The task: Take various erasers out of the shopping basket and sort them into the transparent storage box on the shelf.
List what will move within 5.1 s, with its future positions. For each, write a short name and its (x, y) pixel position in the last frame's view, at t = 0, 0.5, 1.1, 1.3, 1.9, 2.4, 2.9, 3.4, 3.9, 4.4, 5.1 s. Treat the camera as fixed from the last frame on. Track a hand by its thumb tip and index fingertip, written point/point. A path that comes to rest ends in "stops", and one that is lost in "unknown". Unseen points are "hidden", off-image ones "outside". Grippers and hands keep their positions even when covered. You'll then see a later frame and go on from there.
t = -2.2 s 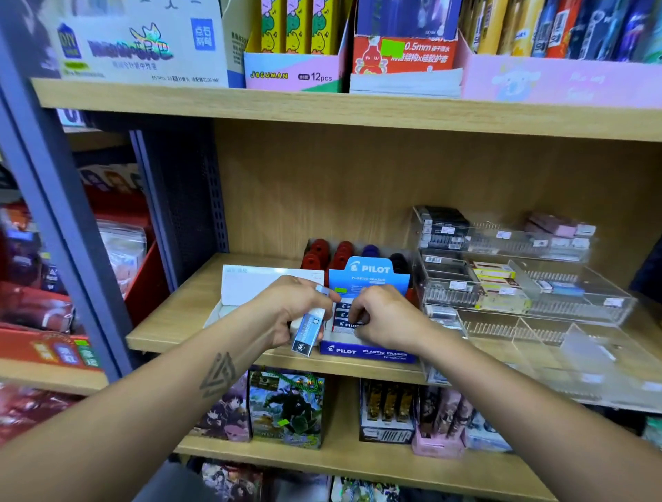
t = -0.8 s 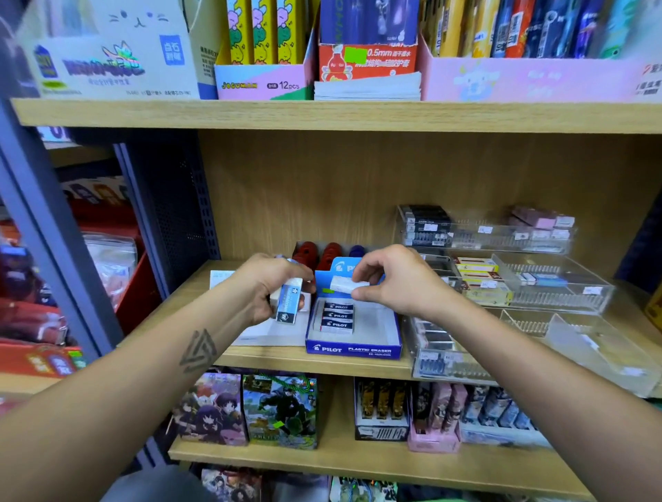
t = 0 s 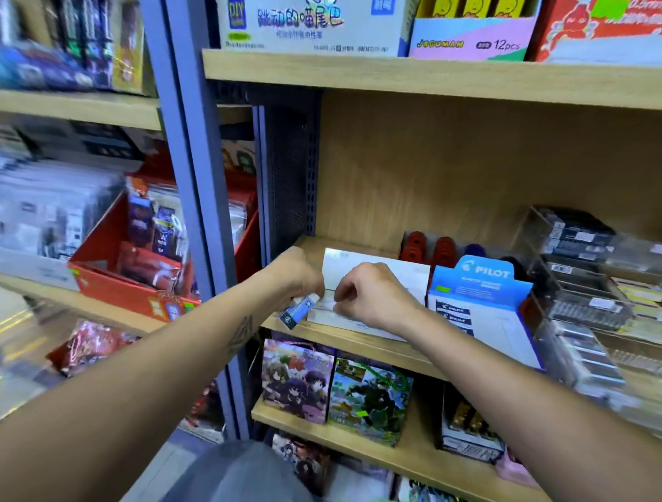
large blue and black sleeved eraser: (298, 311) (323, 281) (421, 265) (448, 271) (560, 273) outside outside outside stops
small dark blue eraser: hidden hidden (382, 268) (408, 272) (512, 265) (657, 343) outside outside outside outside hidden
plain white eraser: hidden hidden hidden hidden hidden hidden hidden (647, 352) (628, 330) hidden hidden
white eraser with black label: hidden hidden (365, 287) (382, 291) (476, 287) (611, 344) (627, 365) (617, 353) (600, 333) (597, 243) (589, 222)
left hand: (321, 293)/(313, 280) (337, 268)/(336, 265) (397, 259)/(391, 256) (432, 265)/(425, 268) (545, 269)/(535, 273) outside outside outside outside (639, 225)/(647, 236) (628, 207)/(622, 208)
right hand: (334, 308)/(335, 300) (337, 287)/(345, 274) (440, 283)/(432, 264) (466, 283)/(463, 266) (581, 291)/(575, 272) outside outside outside outside outside (613, 234)/(616, 222)

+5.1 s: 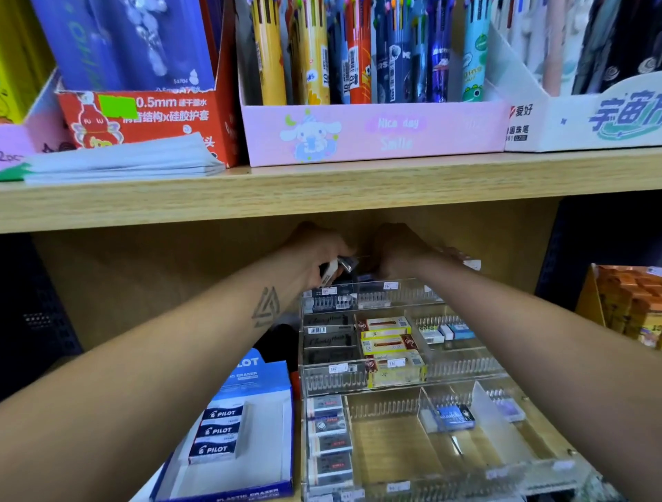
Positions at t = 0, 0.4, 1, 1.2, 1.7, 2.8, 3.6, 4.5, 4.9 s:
small grey-blue eraser: (346, 264) (356, 269) (369, 290) (377, 296) (395, 281) hidden hidden hidden hidden
plain white eraser: hidden hidden hidden hidden hidden hidden (378, 277) (340, 304) (201, 431)
white eraser with black label: (329, 273) (327, 279) (344, 299) (350, 304) (362, 296) (354, 281) (360, 287) (269, 330) (105, 449)
left hand: (355, 252)/(348, 255) (364, 256)/(350, 260) (377, 277)/(365, 279) (388, 283)/(370, 285) (394, 272)/(381, 270) (377, 262)/(381, 264) (371, 249)/(380, 264) (319, 309)/(332, 295) (166, 406)/(173, 407)
right hand: (370, 270)/(372, 257) (371, 268)/(380, 281) (390, 310)/(383, 309) (394, 321)/(390, 318) (388, 303)/(391, 274) (424, 293)/(416, 289) (381, 309)/(372, 274) (345, 324)/(341, 299) (213, 443)/(212, 420)

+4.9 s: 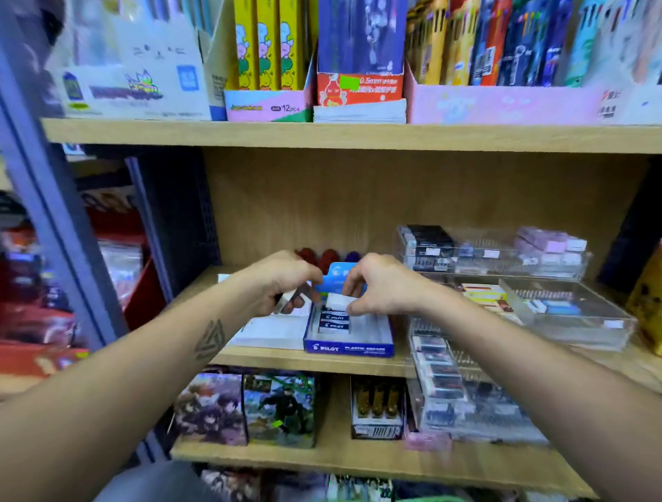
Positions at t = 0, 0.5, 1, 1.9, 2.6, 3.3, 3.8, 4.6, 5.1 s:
plain white eraser: (339, 302) (251, 321) (215, 327) hidden hidden hidden hidden hidden hidden
white eraser with black label: (283, 301) hidden hidden (242, 296) (267, 307) (465, 228) (493, 245) hidden hidden
small grey wrapped eraser: hidden hidden hidden hidden (242, 286) (414, 209) (472, 209) (457, 218) (469, 225)
left hand: (320, 282)/(319, 288) (205, 313)/(208, 308) (193, 321)/(189, 313) (230, 281)/(246, 280) (238, 294)/(240, 285) (417, 218)/(418, 210) (476, 212)/(466, 201) (455, 217)/(447, 214) (469, 228)/(460, 208)
right hand: (348, 309)/(345, 299) (258, 327)/(257, 316) (225, 333)/(222, 327) (251, 295)/(246, 281) (269, 315)/(275, 298) (479, 237)/(480, 226) (507, 243)/(506, 235) (469, 254)/(467, 250) (476, 237)/(474, 220)

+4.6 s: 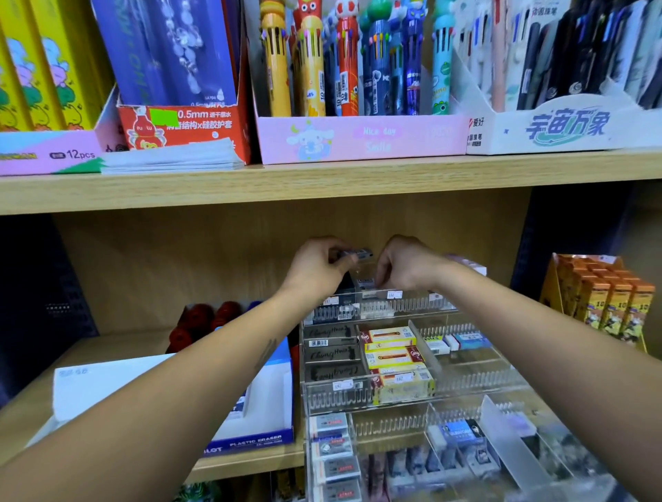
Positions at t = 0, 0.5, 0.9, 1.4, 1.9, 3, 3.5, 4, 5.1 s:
small grey wrapped eraser: (359, 254) (371, 262) (399, 275) (390, 281) hidden hidden hidden hidden hidden
left hand: (356, 254)/(350, 249) (369, 266)/(361, 243) (366, 276)/(356, 286) (363, 277)/(356, 284) (308, 381)/(320, 370) outside outside outside outside
right hand: (379, 291)/(375, 287) (379, 274)/(377, 254) (412, 281)/(408, 268) (413, 270)/(401, 268) (359, 392)/(330, 396) outside outside outside outside

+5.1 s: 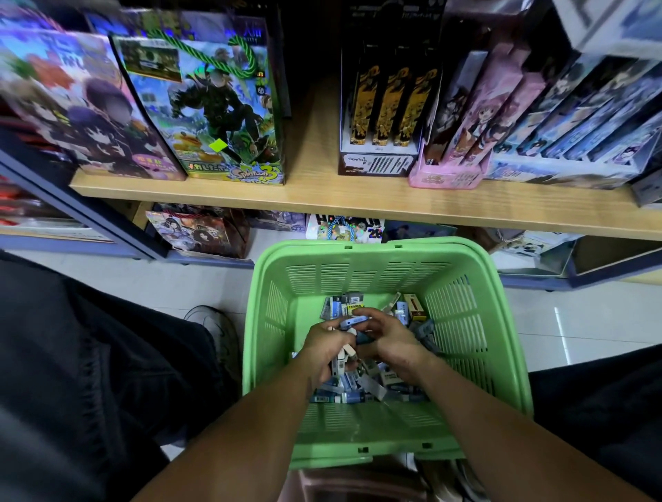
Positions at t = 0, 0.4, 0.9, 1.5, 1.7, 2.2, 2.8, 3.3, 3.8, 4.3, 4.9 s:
handful of assorted erasers: (346, 344) (345, 357) (338, 346) (366, 281) (373, 289) (369, 305) hidden hidden hidden hidden hidden
light blue sleeved eraser: hidden hidden (376, 323) (429, 242) (430, 243) (506, 277) hidden outside outside stops
small blue and black eraser: hidden hidden hidden (401, 242) (405, 245) (437, 251) hidden hidden hidden hidden outside
small grey-blue eraser: hidden hidden hidden (403, 276) (407, 283) (419, 320) hidden hidden hidden hidden hidden
white eraser with black label: hidden hidden hidden (377, 286) (384, 296) (367, 323) hidden hidden hidden hidden hidden
left hand: (356, 351)/(359, 327) (360, 363)/(355, 333) (354, 338)/(361, 323) (393, 283)/(399, 261) (406, 286)/(402, 265) (411, 311)/(422, 273) unknown
right hand: (359, 360)/(350, 319) (355, 362)/(357, 324) (387, 336)/(373, 318) (424, 283)/(414, 247) (422, 287)/(413, 245) (501, 304)/(486, 250) unknown

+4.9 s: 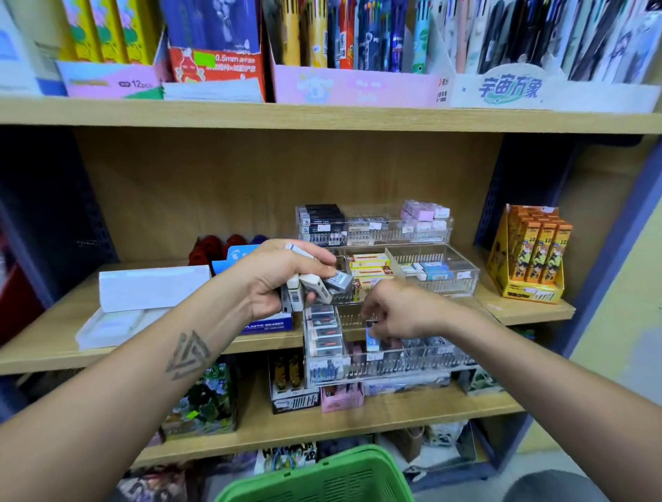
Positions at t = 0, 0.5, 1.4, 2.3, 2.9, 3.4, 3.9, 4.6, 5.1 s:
handful of assorted erasers: (310, 286) (301, 301) (300, 310) (317, 214) (328, 205) (330, 220) (316, 252) (317, 291) (313, 317)
small blue and black eraser: (372, 340) (360, 339) (352, 330) stops
small grey-blue eraser: (338, 281) (333, 298) (331, 294) (381, 204) hidden hidden hidden hidden hidden
small blue and black eraser: hidden hidden hidden (340, 208) (348, 201) (354, 216) (361, 228) (355, 344) (356, 340)
white eraser with black label: (316, 288) (308, 304) (309, 306) (325, 207) (335, 200) (339, 218) (326, 250) (326, 291) (323, 312)
left hand: (331, 280)/(333, 267) (324, 296)/(326, 284) (323, 290)/(322, 285) (324, 203)/(335, 195) (331, 195)/(340, 189) (344, 214)/(352, 199) (338, 233)/(341, 229) (336, 281)/(345, 270) (327, 302)/(337, 289)
right hand: (373, 329)/(367, 318) (369, 341)/(365, 321) (338, 295)/(333, 284) (387, 211)/(388, 198) (391, 229)/(387, 221) (361, 229)/(350, 210) (369, 246)/(364, 222) (367, 343)/(363, 337) (348, 325)/(338, 304)

